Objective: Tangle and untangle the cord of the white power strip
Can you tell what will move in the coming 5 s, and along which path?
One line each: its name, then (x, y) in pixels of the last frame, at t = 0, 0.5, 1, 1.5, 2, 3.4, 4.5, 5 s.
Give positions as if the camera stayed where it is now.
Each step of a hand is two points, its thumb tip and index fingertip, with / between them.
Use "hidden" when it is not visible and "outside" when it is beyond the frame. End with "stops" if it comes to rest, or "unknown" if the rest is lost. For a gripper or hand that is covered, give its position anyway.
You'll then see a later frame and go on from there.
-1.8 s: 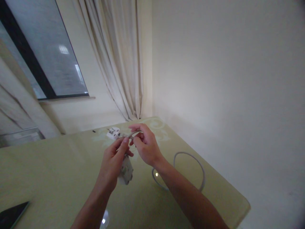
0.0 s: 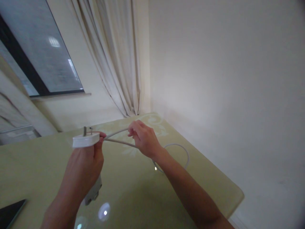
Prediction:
white power strip with cord and plug: (129, 144) (127, 137) (134, 143) (134, 140) (135, 142) (136, 133) (151, 132) (140, 155)
left hand: (102, 140)/(106, 136) (113, 141)/(119, 132) (128, 142)/(126, 139) (124, 138)/(120, 139) (134, 150)/(130, 157) (119, 139)/(116, 130) (104, 140)/(102, 144) (95, 133)/(94, 132)
right hand: (132, 131)/(129, 134) (120, 142)/(121, 131) (141, 127)/(141, 123) (138, 147)/(131, 130) (128, 136)/(126, 123) (154, 114)/(165, 113) (181, 105)/(179, 107) (149, 110)/(147, 113)

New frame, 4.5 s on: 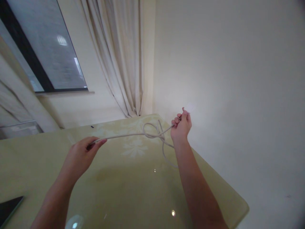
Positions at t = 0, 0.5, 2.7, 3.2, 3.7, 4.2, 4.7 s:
white power strip with cord and plug: (152, 135) (141, 158) (141, 164) (142, 177) (140, 173) (138, 172) (133, 162)
left hand: (105, 140)/(103, 144) (97, 132)/(96, 131) (56, 133)/(56, 130) (111, 133)/(113, 127) (130, 140)/(128, 137) (133, 140)/(132, 139) (120, 134)/(120, 142)
right hand: (185, 108)/(182, 110) (152, 112)/(151, 115) (167, 113)/(161, 113) (127, 142)/(128, 151) (136, 130)/(133, 133) (133, 131)/(134, 136) (133, 132)/(136, 133)

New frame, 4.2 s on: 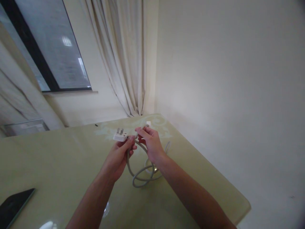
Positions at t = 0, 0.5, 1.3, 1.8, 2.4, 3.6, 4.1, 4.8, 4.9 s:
white power strip with cord and plug: (142, 169) (137, 160) (129, 150) (134, 149) (123, 158) (136, 185) (153, 200) (171, 209) (170, 208)
left hand: (137, 138)/(135, 138) (125, 132)/(124, 140) (114, 127)/(116, 132) (122, 130)/(125, 134) (111, 132)/(113, 137) unknown
right hand: (137, 129)/(137, 135) (136, 130)/(139, 131) (130, 136)/(135, 130) (139, 132)/(141, 129) (129, 163)/(122, 141) (143, 188)/(139, 189) outside (197, 203)/(187, 216) (196, 195)/(184, 210)

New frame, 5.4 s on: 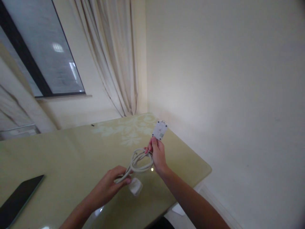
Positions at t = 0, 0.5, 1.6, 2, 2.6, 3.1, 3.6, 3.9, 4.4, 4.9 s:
white power strip with cord and plug: (142, 159) (140, 151) (144, 150) (143, 149) (143, 148) (135, 143) (135, 151) (133, 153) (122, 153) (130, 155)
left hand: (131, 177)/(130, 180) (123, 152)/(123, 156) (136, 170)/(134, 173) (133, 170)/(134, 173) (133, 160)/(131, 161) (104, 140)/(104, 138) (112, 132)/(113, 138) (118, 134)/(121, 139) (98, 132)/(98, 138) (113, 138)/(113, 141)
right hand: (153, 136)/(150, 145) (150, 132)/(149, 139) (156, 134)/(155, 139) (156, 134)/(155, 138) (154, 133)/(153, 138) (158, 130)/(157, 137) (152, 133)/(152, 141) (144, 139)/(145, 148) (145, 139)/(146, 150) (146, 137)/(145, 142)

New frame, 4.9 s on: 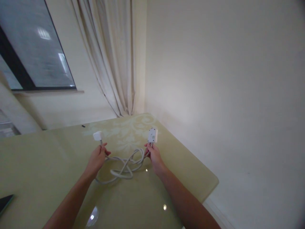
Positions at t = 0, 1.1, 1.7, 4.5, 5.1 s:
white power strip with cord and plug: (127, 163) (121, 163) (104, 157) (73, 151) (82, 153)
right hand: (146, 142)/(145, 147) (131, 161)/(130, 145) (132, 151)/(130, 146) (117, 191)/(121, 187) (121, 128)/(123, 133)

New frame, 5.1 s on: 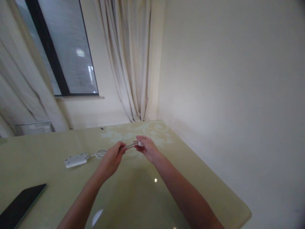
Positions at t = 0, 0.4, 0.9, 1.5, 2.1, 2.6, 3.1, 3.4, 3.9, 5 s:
white power strip with cord and plug: (101, 154) (118, 151) (125, 151) (127, 153) (129, 153) (118, 158) (127, 161) (137, 156) (141, 158) (138, 168)
left hand: (126, 147)/(125, 150) (123, 149)/(122, 150) (124, 149)/(123, 149) (129, 146)/(127, 146) (132, 150)/(128, 140) (110, 137)/(113, 134) (122, 141)/(121, 139) (129, 162)/(127, 162) (133, 152)/(131, 158) (130, 149)/(131, 153)
right hand: (136, 134)/(137, 138) (143, 129)/(148, 125) (145, 123)/(145, 127) (131, 138)/(133, 146) (135, 131)/(131, 140) (132, 163)/(134, 165) (127, 143)/(125, 145) (142, 128)/(141, 130) (146, 126)/(146, 128) (135, 138)/(138, 131)

